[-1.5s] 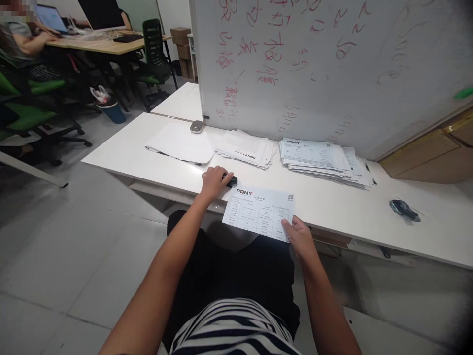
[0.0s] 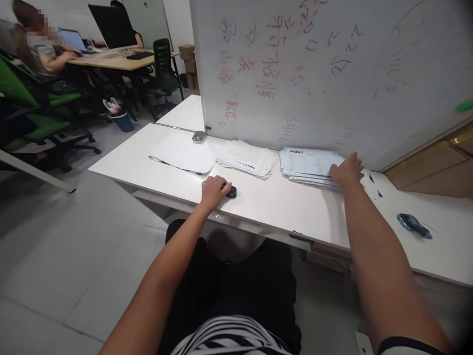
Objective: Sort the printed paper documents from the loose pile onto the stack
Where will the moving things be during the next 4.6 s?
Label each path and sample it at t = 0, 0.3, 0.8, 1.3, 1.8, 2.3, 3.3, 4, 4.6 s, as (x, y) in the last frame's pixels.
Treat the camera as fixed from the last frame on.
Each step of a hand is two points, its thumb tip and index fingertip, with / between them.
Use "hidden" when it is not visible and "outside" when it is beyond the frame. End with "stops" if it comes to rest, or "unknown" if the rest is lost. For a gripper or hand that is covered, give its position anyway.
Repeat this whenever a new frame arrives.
white printed PONY sheet: (246, 158) (246, 158) (246, 158) (246, 158) (246, 158) (246, 158) (256, 145) (256, 167) (255, 165)
right hand: (334, 163)/(352, 153) (280, 167)/(285, 160) (288, 169)/(291, 164) (291, 169)/(292, 164) (257, 172)/(258, 163) (256, 173)/(257, 168) (293, 162)/(287, 162) (281, 165)/(281, 174) (281, 164)/(280, 173)

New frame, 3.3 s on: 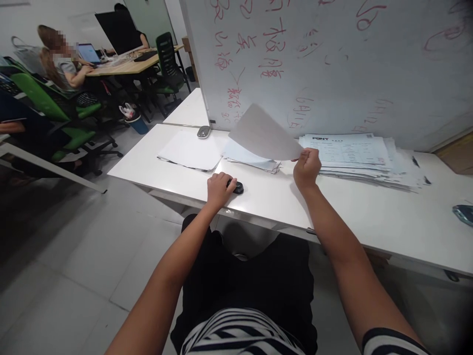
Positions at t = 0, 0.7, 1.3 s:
white printed PONY sheet: (262, 135) (265, 159) (264, 157)
right hand: (306, 151)/(300, 151) (293, 154)/(293, 165) (292, 153)/(292, 164)

